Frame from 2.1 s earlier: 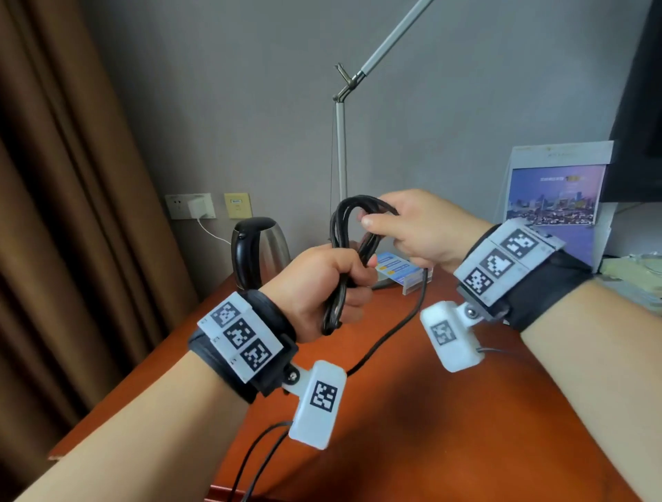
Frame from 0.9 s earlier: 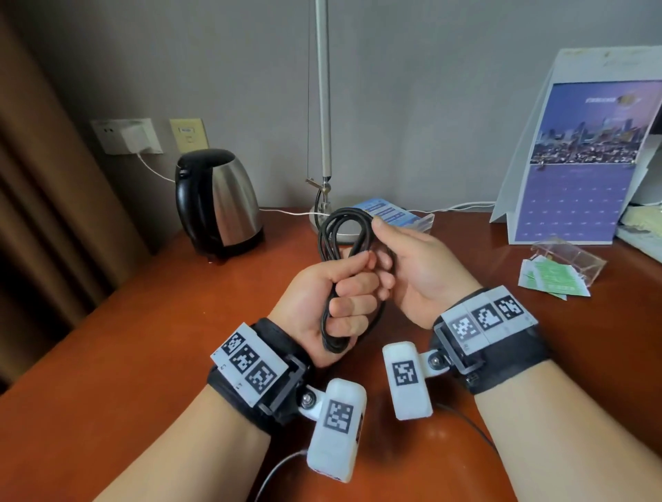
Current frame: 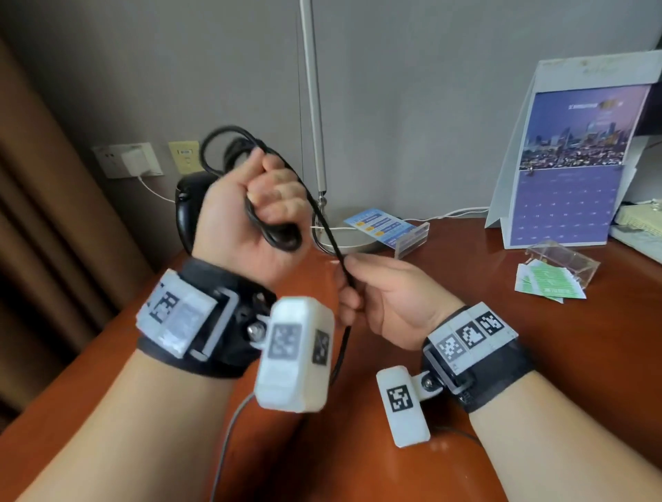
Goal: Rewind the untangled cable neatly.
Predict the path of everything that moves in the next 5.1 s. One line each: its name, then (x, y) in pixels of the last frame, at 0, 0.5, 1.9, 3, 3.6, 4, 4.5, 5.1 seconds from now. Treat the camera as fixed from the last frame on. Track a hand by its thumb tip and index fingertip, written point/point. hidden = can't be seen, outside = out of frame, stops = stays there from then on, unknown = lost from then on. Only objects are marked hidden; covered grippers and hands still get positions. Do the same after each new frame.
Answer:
black cable: (253, 181) (294, 244) (159, 266) (309, 277) (316, 276) (285, 258) (328, 281) (332, 287)
left hand: (275, 153)/(272, 168) (315, 226)/(328, 232) (184, 243)/(185, 246) (334, 249)/(331, 278) (333, 290)/(345, 285) (305, 266)/(312, 260) (342, 303)/(351, 298) (341, 321)/(367, 307)
right hand: (342, 260)/(339, 280) (353, 261)/(348, 276) (294, 338)/(282, 352) (342, 253)/(344, 272) (353, 253)/(358, 253) (354, 237)/(341, 241) (364, 223)/(348, 219) (368, 247)/(366, 265)

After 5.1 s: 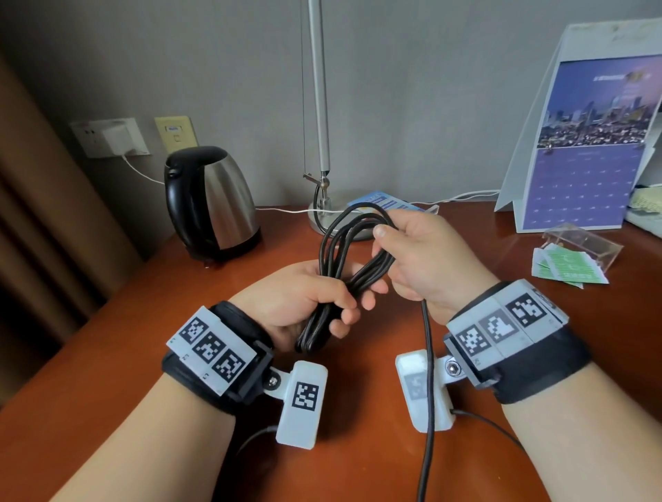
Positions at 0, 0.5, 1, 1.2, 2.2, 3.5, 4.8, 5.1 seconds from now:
black cable: (343, 272) (344, 272) (344, 266) (341, 265) (349, 276) (155, 230) (321, 264) (338, 276)
left hand: (355, 310)/(383, 295) (356, 303)/(384, 292) (369, 277)/(374, 282) (370, 272)/(382, 287) (367, 299)/(354, 300) (198, 218)/(193, 209) (340, 279)/(336, 281) (360, 264)/(357, 294)
right hand: (382, 228)/(381, 248) (378, 220)/(370, 225) (394, 212)/(385, 224) (385, 215)/(383, 225) (373, 217)/(375, 225) (349, 304)/(323, 294) (350, 228)/(334, 242) (364, 218)/(362, 230)

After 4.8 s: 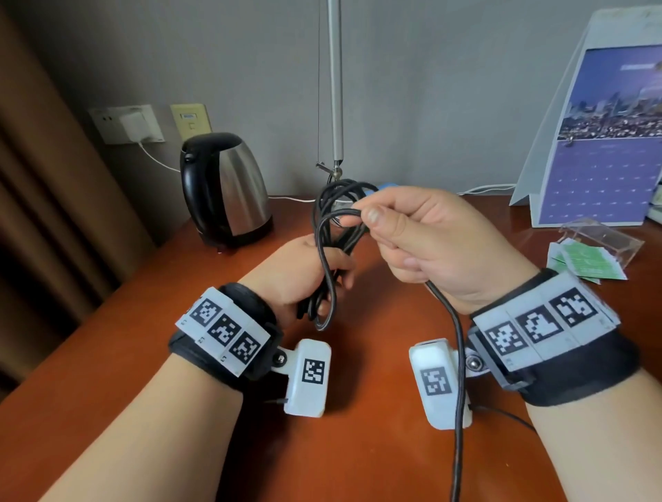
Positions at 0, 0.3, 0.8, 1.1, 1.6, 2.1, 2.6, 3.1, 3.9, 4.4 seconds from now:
black cable: (334, 248) (350, 262) (366, 276) (365, 269) (386, 257) (377, 250) (382, 260) (383, 267) (402, 296) (393, 287)
left hand: (352, 266)/(348, 267) (372, 251)/(369, 281) (384, 306)/(390, 294) (371, 300)/(394, 289) (378, 296)/(405, 278) (363, 279)/(385, 262) (376, 291)/(373, 272) (388, 231)/(422, 272) (431, 292)/(438, 285) (409, 315)/(451, 280)
right hand: (365, 212)/(349, 226) (379, 204)/(377, 216) (385, 213)/(397, 221) (387, 209)/(385, 212) (402, 191)/(408, 219) (403, 186)/(406, 211) (401, 185)/(403, 207) (391, 187)/(392, 205) (389, 216)/(385, 223) (393, 206)/(391, 220)

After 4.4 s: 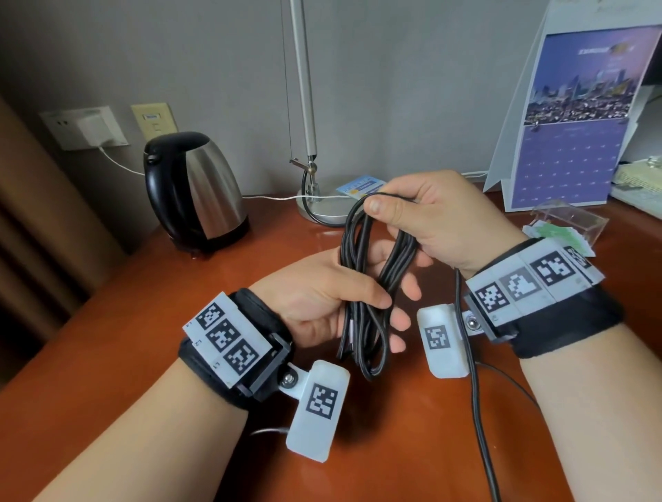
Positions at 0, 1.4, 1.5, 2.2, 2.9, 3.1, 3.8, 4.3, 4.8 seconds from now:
black cable: (372, 279) (361, 268) (351, 256) (336, 249) (320, 239) (315, 238) (220, 214) (134, 215) (240, 226)
left hand: (390, 307)/(430, 269) (359, 297)/(401, 276) (356, 280)/(394, 254) (345, 272)/(380, 227) (341, 256)/(359, 226) (341, 255)/(345, 224) (251, 217)/(237, 213) (182, 200)/(171, 199) (263, 233)/(247, 236)
right hand: (368, 197)/(366, 212) (392, 187)/(408, 195) (392, 184)/(397, 196) (383, 203)/(370, 189) (351, 240)/(327, 178) (337, 250)/(336, 179) (306, 308)/(287, 289) (310, 297)/(292, 307) (305, 268)/(282, 290)

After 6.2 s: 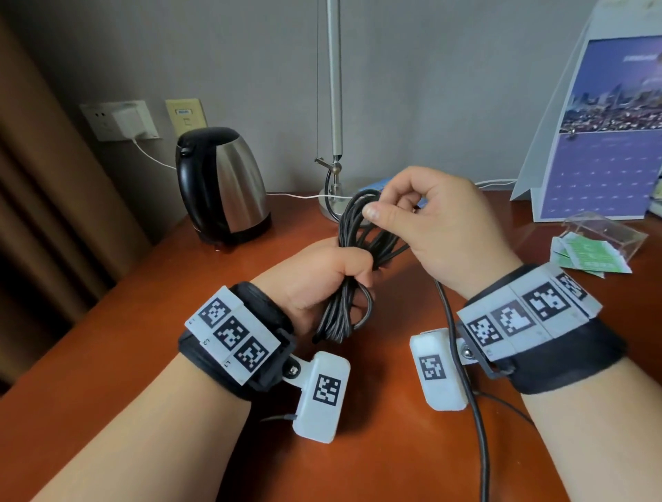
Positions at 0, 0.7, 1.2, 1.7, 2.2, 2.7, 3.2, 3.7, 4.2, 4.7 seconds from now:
black cable: (358, 263) (374, 252) (375, 234) (370, 244) (328, 229) (372, 253) (360, 242) (318, 214) stops
left hand: (371, 289)/(388, 256) (363, 290)/(398, 274) (356, 286)/(382, 259) (359, 283)/(391, 247) (324, 263)/(330, 242) (343, 295)/(373, 291) (349, 269)/(374, 274) (328, 218)/(348, 220) (351, 242)/(364, 232) (353, 233)/(355, 230)
right hand: (365, 206)/(383, 209) (401, 212)/(388, 191) (404, 194)/(390, 181) (395, 199)/(395, 195) (386, 232)/(379, 237) (431, 173)/(428, 181) (425, 190)/(410, 191) (361, 235)/(360, 239) (371, 249)/(356, 233) (350, 258)/(349, 247)

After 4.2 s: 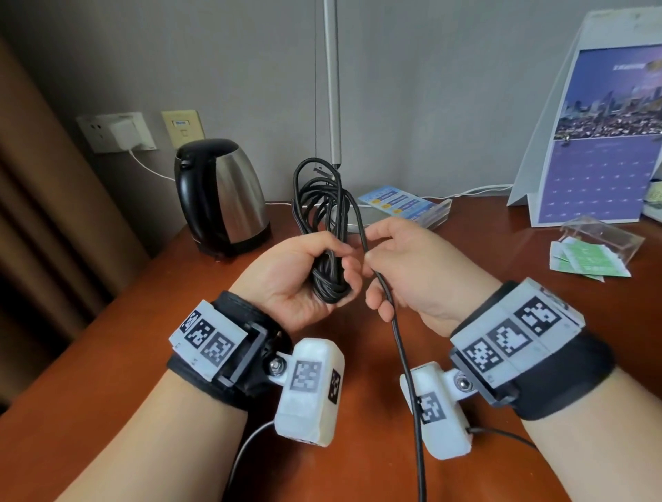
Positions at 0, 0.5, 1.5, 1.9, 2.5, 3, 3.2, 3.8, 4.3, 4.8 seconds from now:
black cable: (325, 230) (324, 227) (326, 229) (351, 247) (349, 248) (354, 264) (356, 264) (371, 280) (367, 262) (353, 259)
left hand: (355, 253)/(368, 242) (357, 243)/(358, 240) (347, 260)/(338, 261) (370, 237)/(377, 260) (371, 251)/(372, 255) (366, 294)/(361, 288) (356, 285)/(366, 290) (362, 300)/(372, 310) (344, 293)/(368, 294) (333, 295)/(351, 295)
right hand: (374, 259)/(359, 243) (354, 268)/(353, 257) (324, 316)/(320, 335) (340, 283)/(370, 286) (384, 256)/(398, 255) (392, 251)/(405, 241) (389, 239)/(410, 221) (409, 248)/(392, 245) (396, 231)/(388, 222) (406, 251)/(395, 217)

